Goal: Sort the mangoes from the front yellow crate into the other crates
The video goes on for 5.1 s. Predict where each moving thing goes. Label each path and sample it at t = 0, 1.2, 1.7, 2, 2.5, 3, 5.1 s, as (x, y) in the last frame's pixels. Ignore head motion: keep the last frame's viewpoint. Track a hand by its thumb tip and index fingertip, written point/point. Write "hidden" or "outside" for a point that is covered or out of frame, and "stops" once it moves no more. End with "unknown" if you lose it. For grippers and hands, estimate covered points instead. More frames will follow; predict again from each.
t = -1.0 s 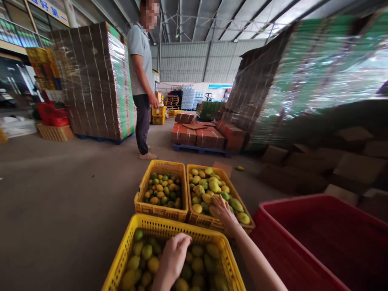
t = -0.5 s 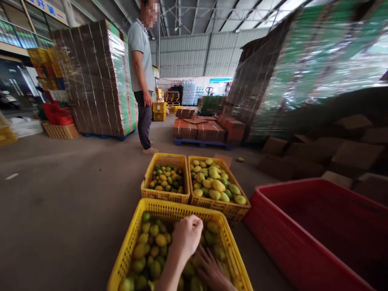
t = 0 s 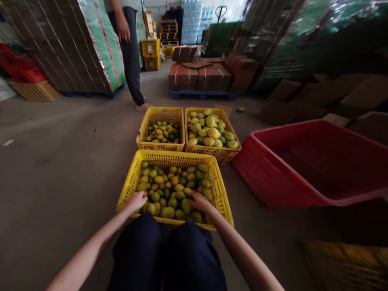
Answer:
yellow mango: hidden (220, 216) (216, 165) (208, 122) (191, 149) (184, 150) hidden
green mango: hidden hidden (172, 145) (164, 116) (162, 149) (161, 149) (159, 158)
left hand: (143, 190)/(142, 194) (177, 188)/(171, 190) (176, 148)/(172, 148) (161, 115)/(167, 116) (159, 146)/(162, 146) (171, 157)/(157, 149) unknown
right hand: (190, 203)/(189, 199) (223, 211)/(216, 206) (222, 161)/(218, 162) (222, 116)/(207, 121) (196, 145)/(191, 146) (176, 158)/(187, 142) (150, 164)/(159, 145)

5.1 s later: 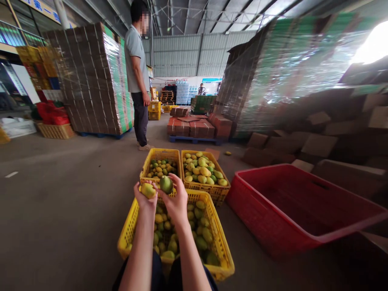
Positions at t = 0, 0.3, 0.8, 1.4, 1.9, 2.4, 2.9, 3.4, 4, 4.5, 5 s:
yellow mango: hidden (152, 189) (157, 189) (159, 192) (160, 195) (161, 193) (162, 193) (160, 186) (161, 185) (162, 184) (162, 180)
green mango: (166, 184) (170, 185) (171, 187) (169, 186) (172, 188) (180, 186) (178, 195) (178, 193) (180, 191) (179, 190) (177, 188)
right hand: (160, 189)/(166, 176) (164, 191)/(172, 179) (167, 195)/(171, 181) (170, 184)/(169, 183) (165, 187)/(168, 190) (181, 180)/(179, 183) (181, 181)/(176, 187) (185, 181)/(176, 187) (188, 183)/(179, 185) (182, 180)/(175, 183) (176, 179)/(175, 182)

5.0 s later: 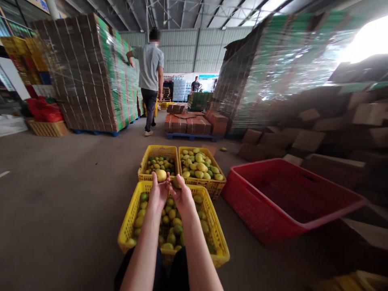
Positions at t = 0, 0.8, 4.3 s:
yellow mango: (161, 175) (160, 184) hidden
green mango: (176, 183) (182, 191) (184, 166)
left hand: (155, 171)/(167, 173) (154, 170)/(161, 174) (151, 256)/(153, 241)
right hand: (175, 174)/(174, 176) (191, 173)/(181, 180) (180, 171)/(181, 165)

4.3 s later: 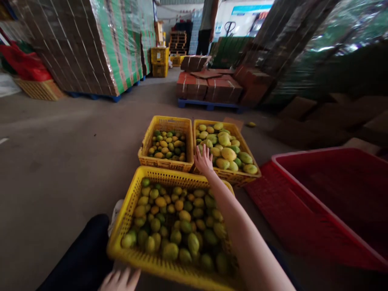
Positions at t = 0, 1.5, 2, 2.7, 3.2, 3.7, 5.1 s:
light green mango: hidden (222, 229) (249, 244) (293, 262) outside outside (177, 264)
large yellow-green mango: hidden hidden hidden (189, 228) (160, 229) (160, 268) (157, 232)
right hand: (195, 156)/(197, 147) (211, 236)/(218, 216) (241, 240)/(240, 229) (320, 249)/(289, 259) outside/(211, 279) outside/(208, 270) (180, 246)/(174, 241)

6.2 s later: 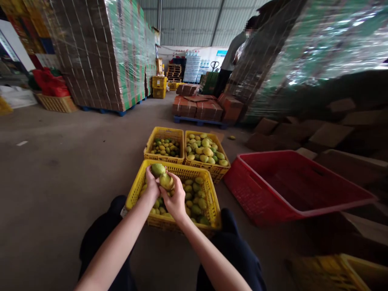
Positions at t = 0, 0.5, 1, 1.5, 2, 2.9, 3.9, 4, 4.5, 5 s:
light green mango: (158, 170) (155, 178) (159, 175) (163, 177) (165, 172) (168, 172) (163, 170) (164, 170) (166, 173) (169, 175)
large yellow-green mango: (166, 181) (174, 182) (173, 182) (177, 179) (183, 181) (190, 181) stops
left hand: (150, 165)/(160, 165) (149, 162)/(156, 171) (154, 163)/(159, 171) (160, 167)/(163, 168) (162, 164)/(166, 165) (166, 162)/(170, 163) (161, 164)/(169, 163) (162, 165)/(170, 162) (165, 165)/(170, 164) (168, 162)/(170, 166)
right hand: (162, 186)/(167, 173) (166, 191)/(173, 174) (166, 188)/(169, 171) (178, 173)/(179, 176) (184, 171)/(182, 173) (195, 172)/(190, 174) (191, 173)/(188, 175) (191, 175)/(187, 176) (193, 174)/(189, 177) (192, 168)/(186, 175)

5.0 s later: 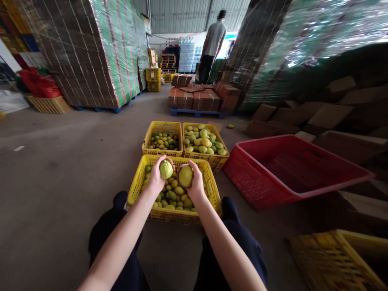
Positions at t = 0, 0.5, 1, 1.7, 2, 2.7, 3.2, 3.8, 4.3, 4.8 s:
light green mango: (166, 169) (170, 174) (172, 177) (163, 164) (163, 168) (169, 163) (170, 162) (173, 286) (163, 148) hidden
large yellow-green mango: (186, 175) (185, 178) (185, 179) (184, 170) (187, 170) (186, 165) (187, 164) (232, 178) (269, 196) (232, 214)
left hand: (165, 156)/(167, 160) (168, 161)/(176, 169) (170, 165)/(172, 171) (159, 161)/(165, 157) (160, 162)/(163, 154) (163, 157)/(162, 152) (164, 156)/(165, 152) (198, 254)/(196, 258) (151, 153)/(160, 158) (152, 200)/(150, 205)
right hand: (189, 160)/(183, 167) (190, 167)/(186, 171) (190, 168)/(185, 172) (187, 164)/(181, 165) (191, 163)/(186, 158) (193, 158)/(191, 153) (193, 158)/(191, 154) (237, 174)/(233, 167) (280, 195)/(268, 182) (234, 207)/(229, 202)

